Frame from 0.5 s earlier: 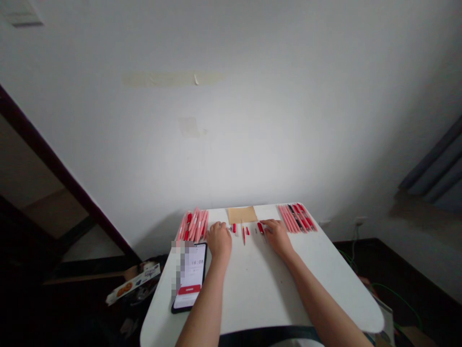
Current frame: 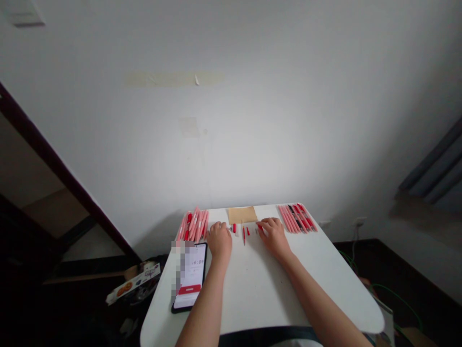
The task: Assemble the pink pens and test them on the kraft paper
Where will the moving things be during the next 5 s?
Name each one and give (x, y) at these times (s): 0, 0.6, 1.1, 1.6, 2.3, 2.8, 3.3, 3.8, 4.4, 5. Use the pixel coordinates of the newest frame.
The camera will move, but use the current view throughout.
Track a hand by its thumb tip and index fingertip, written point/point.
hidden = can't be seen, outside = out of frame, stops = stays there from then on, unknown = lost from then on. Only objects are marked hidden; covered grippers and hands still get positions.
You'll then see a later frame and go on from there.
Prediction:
pink pen: (283, 219) (283, 219) (283, 219) (283, 219) (275, 214) stops
left hand: (225, 229)/(227, 227) (225, 229)/(226, 227) (223, 229)/(225, 224) (240, 228)/(241, 225) (247, 233)/(247, 233) (247, 231)/(247, 232) (246, 230)/(247, 229) (247, 230)/(248, 228) (249, 231)/(251, 230) (249, 231)/(251, 229)

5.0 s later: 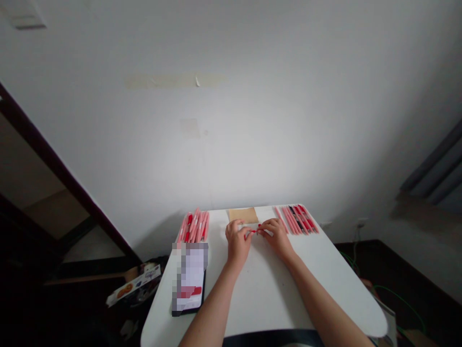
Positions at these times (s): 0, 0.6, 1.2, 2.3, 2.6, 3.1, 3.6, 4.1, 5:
red pen top with clip: (261, 230) (261, 230) (261, 230) (261, 228) (267, 229) (269, 231) (270, 227) (269, 226) (265, 230)
right hand: (259, 230)/(257, 229) (259, 230)/(258, 230) (259, 230)/(258, 230) (266, 230)/(258, 230) (270, 230)/(263, 230) (271, 229)/(264, 232) (270, 226)/(266, 227) (270, 224)/(266, 226) (264, 228)/(260, 230)

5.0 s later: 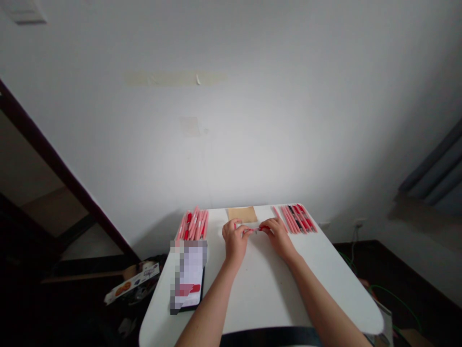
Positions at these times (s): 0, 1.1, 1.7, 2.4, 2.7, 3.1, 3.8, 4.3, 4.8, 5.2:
left hand: (250, 232)/(250, 229) (248, 230)/(247, 227) (248, 230)/(247, 227) (245, 231)/(245, 227) (241, 229)/(242, 226) (236, 229)/(236, 227) (239, 231)/(239, 231) (238, 228)/(239, 229) (233, 224)/(234, 223) (240, 226)/(241, 226)
right hand: (263, 227)/(259, 229) (267, 223)/(264, 221) stops

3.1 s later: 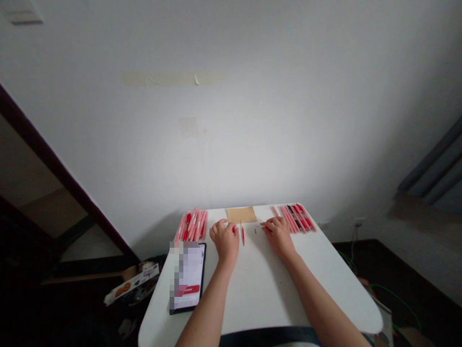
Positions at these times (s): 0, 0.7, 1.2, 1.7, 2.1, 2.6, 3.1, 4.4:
clear pen barrel: hidden hidden hidden (236, 222) (243, 225) (248, 226) stops
left hand: (235, 229)/(236, 227) (238, 231)/(238, 231) (237, 228)/(238, 229) (232, 224)/(233, 223) (239, 226)/(240, 226) (243, 228)/(243, 228) stops

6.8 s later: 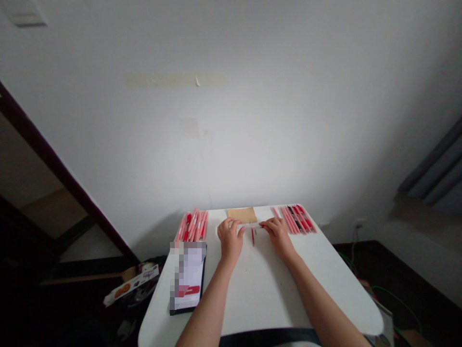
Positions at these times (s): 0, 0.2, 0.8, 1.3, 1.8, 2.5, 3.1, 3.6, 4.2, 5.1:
left hand: (242, 228)/(242, 223) (242, 227)/(242, 227) (242, 227)/(242, 226) (243, 228)/(242, 223) (242, 228)/(243, 228) (242, 228)/(243, 227) (242, 227)/(242, 226) (249, 235)/(246, 232) (251, 237)/(246, 237) (244, 235)/(245, 236)

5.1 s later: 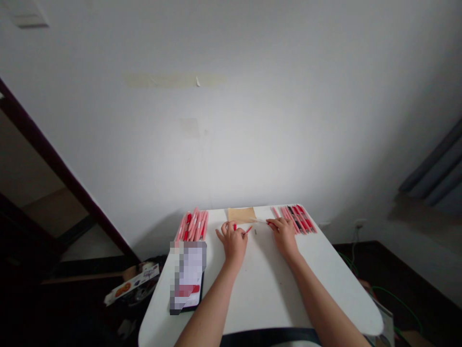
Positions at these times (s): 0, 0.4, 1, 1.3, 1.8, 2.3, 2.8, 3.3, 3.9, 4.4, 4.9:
left hand: (245, 235)/(245, 236) (243, 232)/(244, 233) (241, 229)/(241, 229) (239, 229)/(240, 229) (239, 230)/(241, 230) (234, 231)/(239, 232) (234, 231)/(240, 232) (243, 230)/(245, 231) (242, 229)/(242, 225) stops

